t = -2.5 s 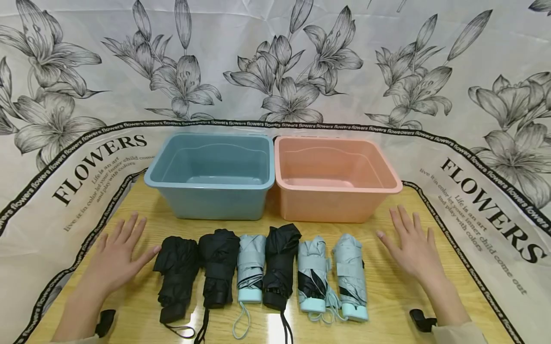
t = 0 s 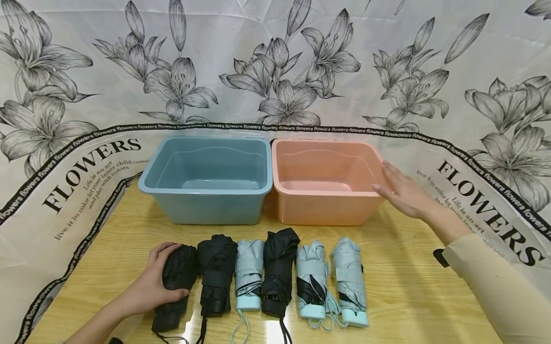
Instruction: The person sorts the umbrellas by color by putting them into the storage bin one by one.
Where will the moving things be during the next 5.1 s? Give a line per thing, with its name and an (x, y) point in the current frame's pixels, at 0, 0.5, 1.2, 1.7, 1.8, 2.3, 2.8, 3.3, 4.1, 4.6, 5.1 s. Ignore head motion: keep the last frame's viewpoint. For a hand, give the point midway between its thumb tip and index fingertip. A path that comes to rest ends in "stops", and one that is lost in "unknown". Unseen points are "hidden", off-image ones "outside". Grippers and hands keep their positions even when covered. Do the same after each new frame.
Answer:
black folded umbrella: (176, 286) (167, 273) (167, 213) (204, 153) (211, 150) (231, 153) (249, 164) (253, 172) (252, 182) (251, 181) (242, 182)
left hand: (196, 266) (184, 251) (176, 197) (211, 137) (219, 134) (243, 138) (262, 154) (265, 165) (261, 184) (264, 176) (262, 169)

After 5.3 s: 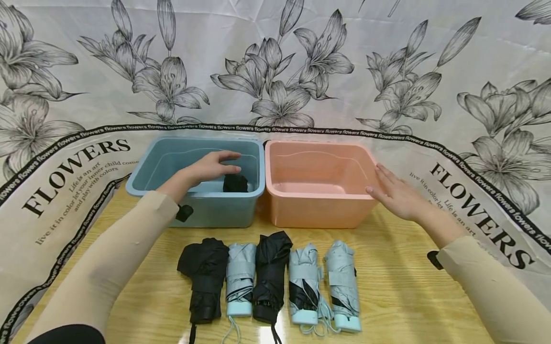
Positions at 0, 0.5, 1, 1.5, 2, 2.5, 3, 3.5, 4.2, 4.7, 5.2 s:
black folded umbrella: (206, 279) (206, 279) (206, 279) (206, 279) (206, 278) (210, 280) (211, 280) (209, 279) (200, 269) (201, 237) (204, 182)
left hand: (250, 162) (222, 159) (186, 197) (201, 236) (217, 256) (226, 259) (229, 260) (229, 259) (219, 249) (216, 218) (215, 164)

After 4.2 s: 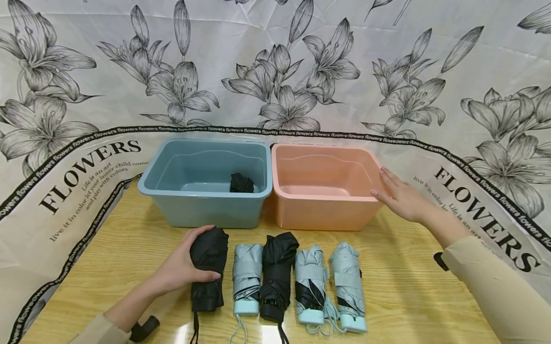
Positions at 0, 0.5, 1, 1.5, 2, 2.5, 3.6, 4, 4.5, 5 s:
black folded umbrella: (208, 268) (211, 236) (216, 181) (222, 144) (223, 157) (225, 171) (225, 181) (220, 183) stops
left hand: (227, 248) (226, 217) (226, 164) (232, 129) (235, 143) (239, 164) (235, 182) (236, 176) (240, 160) (248, 171)

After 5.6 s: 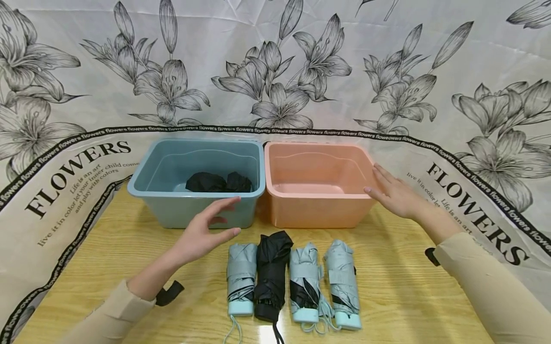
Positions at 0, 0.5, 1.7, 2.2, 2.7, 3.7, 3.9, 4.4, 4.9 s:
light blue folded umbrella: (242, 279) (242, 279) (243, 279) (241, 279) (234, 278) (258, 219) (267, 195) (290, 156) (303, 163)
left hand: (248, 214) (251, 251) (257, 261) (256, 262) (249, 260) (264, 204) (272, 182) (296, 142) (314, 152)

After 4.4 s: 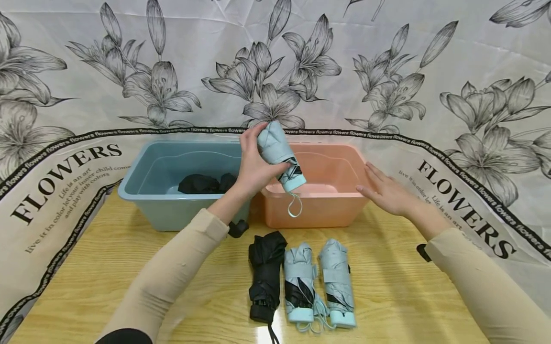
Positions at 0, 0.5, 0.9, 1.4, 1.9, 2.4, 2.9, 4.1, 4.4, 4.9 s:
light blue folded umbrella: (281, 156) (295, 163) (298, 172) (301, 180) (298, 184) (285, 188) stops
left hand: (287, 142) (306, 152) (312, 166) (310, 180) (309, 185) (316, 180) (328, 167) (286, 217) (284, 232) (280, 253)

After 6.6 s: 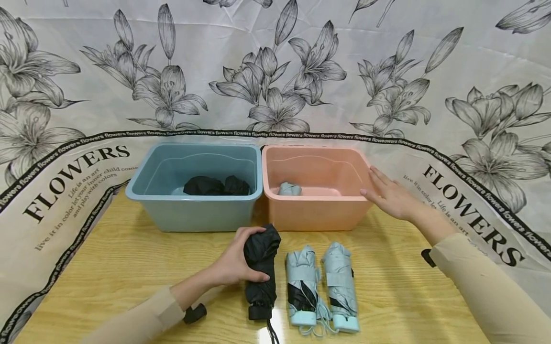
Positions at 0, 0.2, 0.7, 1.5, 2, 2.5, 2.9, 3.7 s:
black folded umbrella: (262, 271) (258, 268) (239, 238) (175, 151) (169, 151) (180, 166) (188, 176) (186, 183)
left hand: (277, 251) (273, 247) (248, 218) (183, 135) (182, 137) (194, 163) (199, 177) (197, 183)

